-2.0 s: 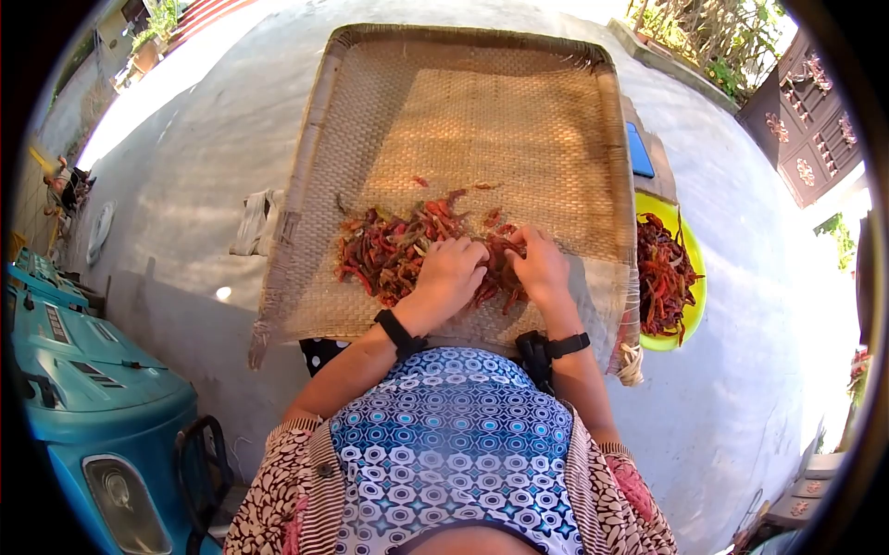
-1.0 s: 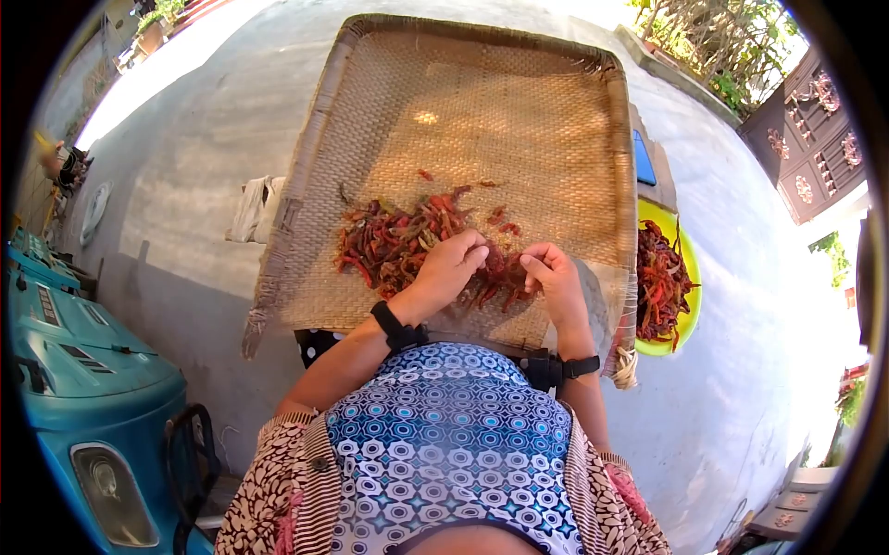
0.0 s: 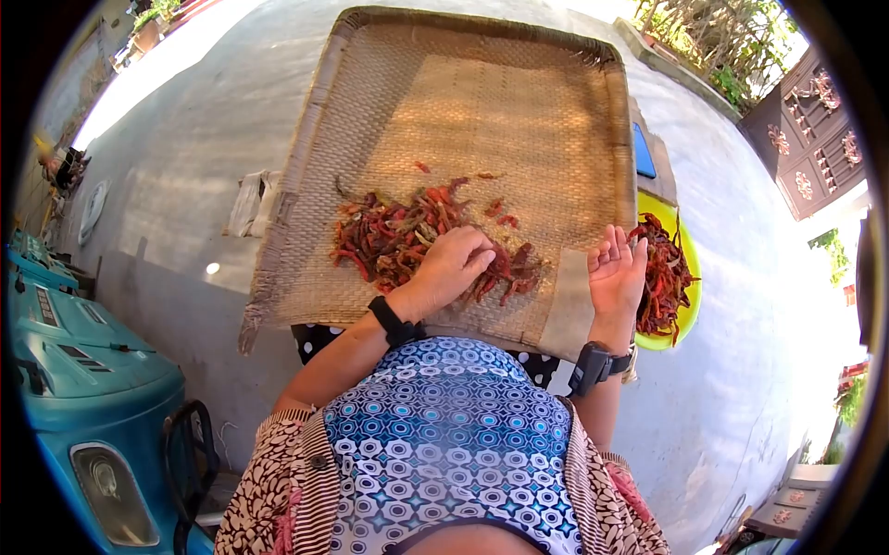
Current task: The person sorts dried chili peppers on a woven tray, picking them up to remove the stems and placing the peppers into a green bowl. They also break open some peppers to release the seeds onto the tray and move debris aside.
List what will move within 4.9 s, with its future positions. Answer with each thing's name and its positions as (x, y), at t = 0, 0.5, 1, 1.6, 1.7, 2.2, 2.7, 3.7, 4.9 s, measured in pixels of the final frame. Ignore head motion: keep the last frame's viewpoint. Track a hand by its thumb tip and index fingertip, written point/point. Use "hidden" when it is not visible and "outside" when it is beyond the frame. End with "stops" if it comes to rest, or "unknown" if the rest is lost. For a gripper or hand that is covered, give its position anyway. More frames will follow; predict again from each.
reddish-brown dried chili pepper: hidden hidden (520, 259) (524, 259) (522, 260) (523, 261) (621, 240) hidden hidden
left hand: (491, 255)/(483, 255) (492, 272)/(498, 258) (484, 283)/(492, 265) (491, 265)/(495, 253) (492, 267)/(494, 257) (506, 288)/(503, 287) (502, 275)/(502, 269) (489, 285)/(502, 268) (503, 287)/(500, 284)
right hand: (630, 235)/(617, 230) (537, 258)/(534, 267) (528, 279)/(531, 263) (538, 262)/(535, 261) (542, 261)/(537, 261) (549, 254)/(539, 257) (653, 252)/(644, 244) (625, 246)/(617, 238) (519, 283)/(524, 279)

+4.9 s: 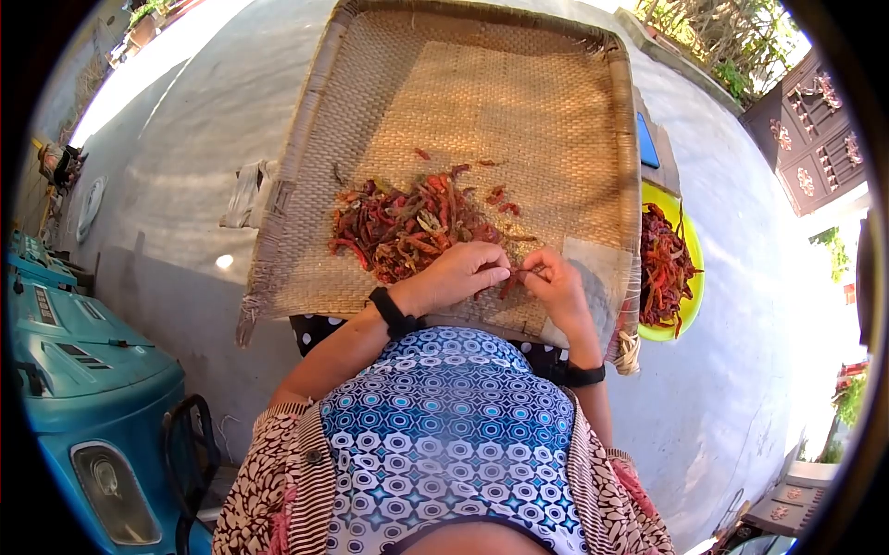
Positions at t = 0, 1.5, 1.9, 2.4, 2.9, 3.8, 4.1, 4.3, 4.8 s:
short orange-brown chili pepper: hidden hidden (514, 256) (567, 231) hidden hidden hidden hidden hidden
left hand: (506, 276)/(503, 273) (480, 251)/(483, 245) (478, 248)/(484, 240) (484, 272)/(484, 260) (488, 250)/(485, 242) (484, 239)/(481, 230) (487, 244)/(482, 236) (488, 243)/(480, 238) (495, 255)/(489, 248)
right hand: (522, 272)/(526, 268) (538, 248)/(536, 242) (512, 262)/(518, 253) (584, 230)/(580, 227) (542, 265)/(545, 254) (632, 240)/(626, 236) (526, 275)/(532, 267) (531, 276)/(533, 274) (540, 256)/(535, 249)

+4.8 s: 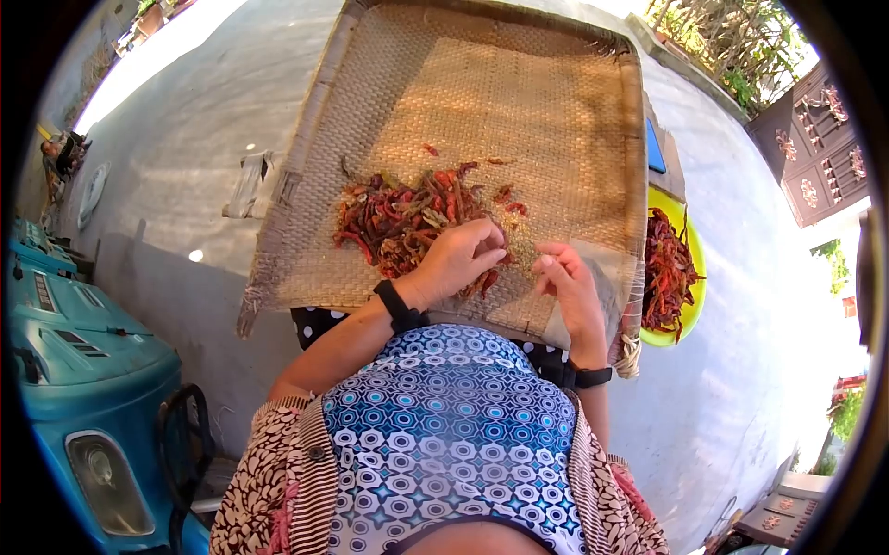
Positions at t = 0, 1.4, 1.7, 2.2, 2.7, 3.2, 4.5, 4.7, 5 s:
orange-red dried chili pepper: hidden hidden hidden hidden (509, 237) (612, 223) hidden hidden hidden
thin red dried chili pepper: hidden hidden hidden hidden hidden hidden (494, 249) (566, 234) hidden
left hand: (502, 254)/(496, 247) (444, 205)/(450, 197) (478, 228)/(480, 219) (461, 229)/(443, 221) (495, 253)/(489, 239) (447, 219)/(446, 206) (469, 251)/(466, 235) (458, 253)/(459, 235) (462, 245)/(465, 229)
right hand: (546, 257)/(542, 250) (528, 244)/(521, 241) (499, 243)/(500, 240) (652, 243)/(639, 236) (508, 246)/(510, 235) (640, 240)/(629, 232) (510, 255)/(510, 250) (575, 239)/(573, 235) (610, 239)/(602, 230)

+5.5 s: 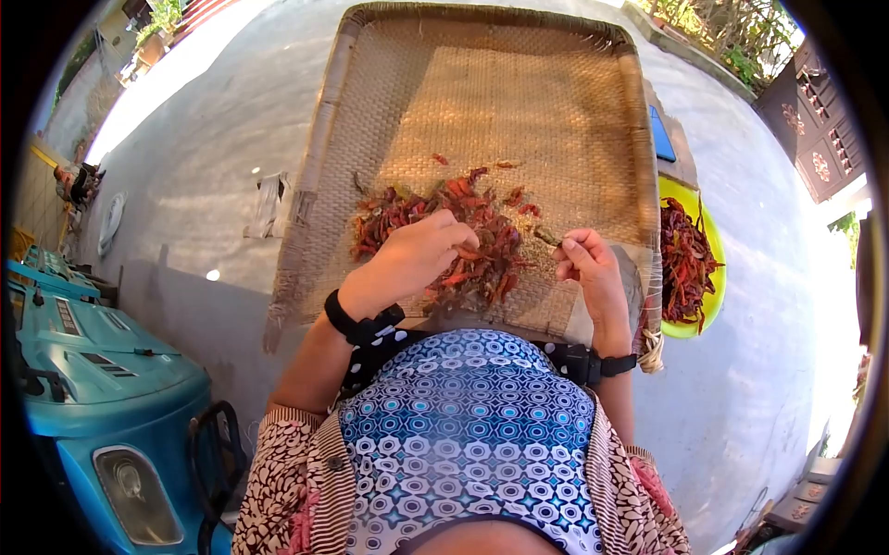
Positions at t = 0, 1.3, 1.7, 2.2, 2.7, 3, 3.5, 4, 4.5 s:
left hand: (456, 262)/(471, 246) (487, 237)/(490, 222) (482, 236)/(482, 227) (478, 242)/(479, 236) (479, 237)/(479, 225) (416, 214)/(408, 201) (441, 224)/(435, 217) (464, 230)/(467, 230) (478, 238)/(479, 219)
right hand: (572, 238)/(567, 238) (503, 253)/(508, 243) (515, 242)/(512, 239) (651, 222)/(626, 221) (525, 238)/(521, 253) (684, 223)/(663, 209) (495, 219)/(495, 208) (504, 215)/(498, 218) (692, 224)/(686, 223)

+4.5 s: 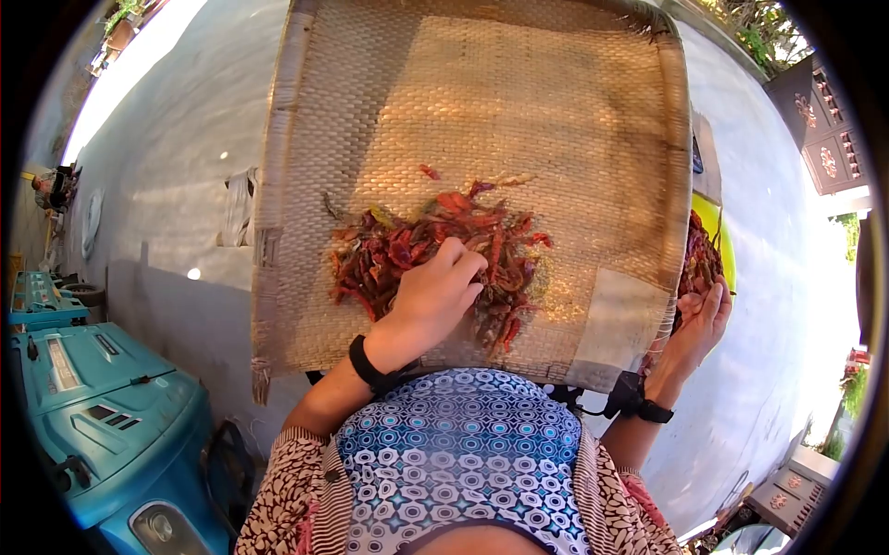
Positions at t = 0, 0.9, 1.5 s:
left hand: (476, 288)/(477, 267) (494, 292)/(493, 280) (504, 260)/(505, 246)
right hand: (717, 285)/(711, 276) (550, 287)/(549, 279) (608, 275)/(612, 262)

